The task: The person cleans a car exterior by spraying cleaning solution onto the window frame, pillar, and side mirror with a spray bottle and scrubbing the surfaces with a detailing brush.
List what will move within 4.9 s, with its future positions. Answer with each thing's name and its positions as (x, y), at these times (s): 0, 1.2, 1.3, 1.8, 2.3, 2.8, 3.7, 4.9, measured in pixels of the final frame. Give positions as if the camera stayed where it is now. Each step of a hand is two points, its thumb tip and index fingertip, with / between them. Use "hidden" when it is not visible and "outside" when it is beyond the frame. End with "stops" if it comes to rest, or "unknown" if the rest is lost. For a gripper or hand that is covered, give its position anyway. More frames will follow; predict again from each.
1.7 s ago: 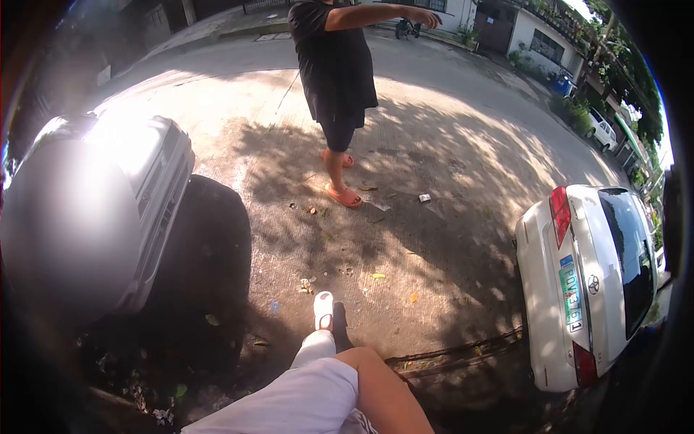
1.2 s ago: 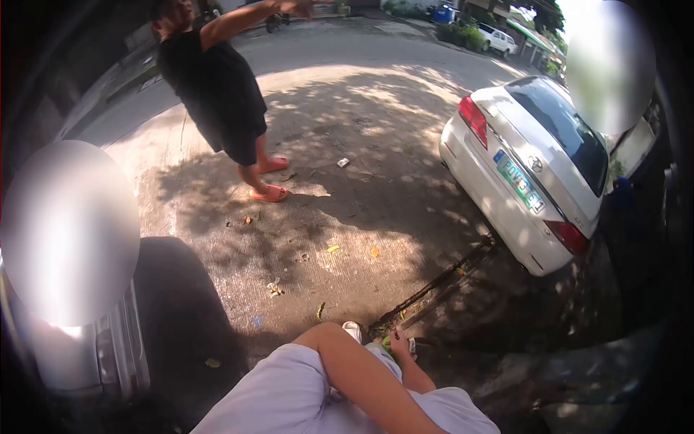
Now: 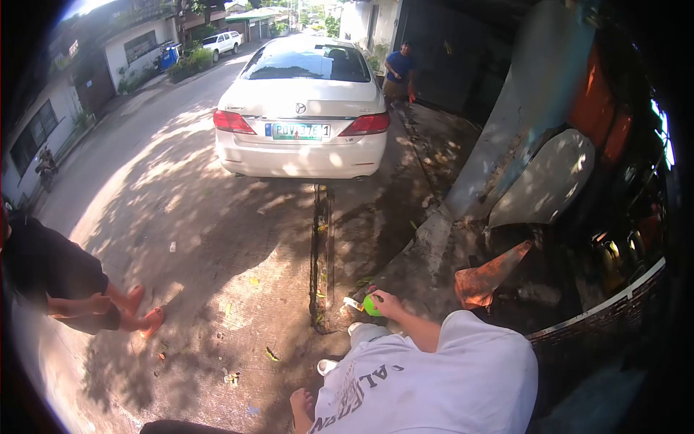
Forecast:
green spray bottle: (372, 305) (379, 315) (378, 328) (343, 297) (319, 291) (308, 287) stops
small dark detailing brush: hidden (272, 335) (265, 330) (299, 301) (343, 262) (370, 328) hidden hidden
left hand: (302, 386)/(305, 387) (271, 315)/(272, 318) (261, 303)/(261, 304) (321, 316)/(334, 297) (320, 300)/(323, 288) (316, 282)/(318, 281) stops
right hand: (371, 297)/(372, 296) (383, 304)/(383, 306) (378, 311)/(380, 314) (357, 281)/(353, 284) (346, 266)/(344, 267) (367, 322)/(367, 327) stops

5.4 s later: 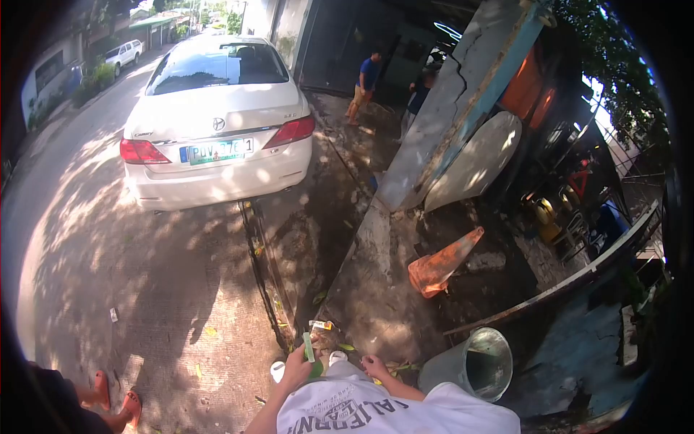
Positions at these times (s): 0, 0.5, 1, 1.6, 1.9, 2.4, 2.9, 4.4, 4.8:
green spray bottle: (312, 360) (313, 363) (312, 364) (311, 364) (312, 364) (328, 372) (361, 390) (363, 381) (362, 376)
left hand: (318, 354)/(316, 342) (320, 356)/(316, 342) (320, 360)/(316, 345) (320, 359)/(315, 344) (321, 358)/(314, 344) (336, 364)/(326, 353) (367, 382)/(350, 377) (374, 375)/(355, 375) (372, 372)/(354, 367)
right hand: (360, 359)/(362, 360) (358, 359)/(362, 360) (356, 359)/(359, 359) (355, 358)/(358, 357) (354, 358)/(357, 357) (357, 346)/(358, 346) (368, 350)/(369, 348) (359, 346)/(362, 348) (360, 344)/(363, 346)

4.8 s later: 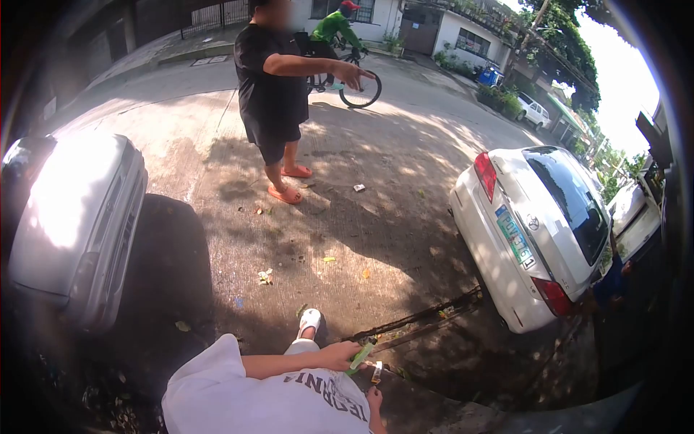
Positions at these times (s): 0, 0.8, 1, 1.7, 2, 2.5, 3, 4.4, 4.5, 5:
green spray bottle: (358, 360) (358, 361) (357, 362) (353, 363) (350, 367) (363, 374) (383, 361) (494, 353) (512, 349) (535, 332)
small dark detailing brush: hidden hidden hidden hidden hidden hidden hidden (435, 426) (473, 424) hidden
left hand: (362, 368)/(368, 355) (363, 370)/(370, 357) (362, 370)/(369, 357) (359, 371)/(366, 358) (360, 372)/(367, 360) (365, 378)/(377, 369) (384, 366)/(397, 361) (503, 354)/(500, 355) (520, 349)/(517, 350) (541, 335)/(538, 337)
right hand: (373, 384)/(370, 389) (371, 386)/(370, 388) (371, 386)/(369, 388) (370, 387)/(369, 390) (370, 388)/(368, 391) (367, 403)/(367, 406) (363, 405)/(358, 409) (440, 425)/(435, 425) (476, 420)/(472, 422) (483, 400)/(478, 401)

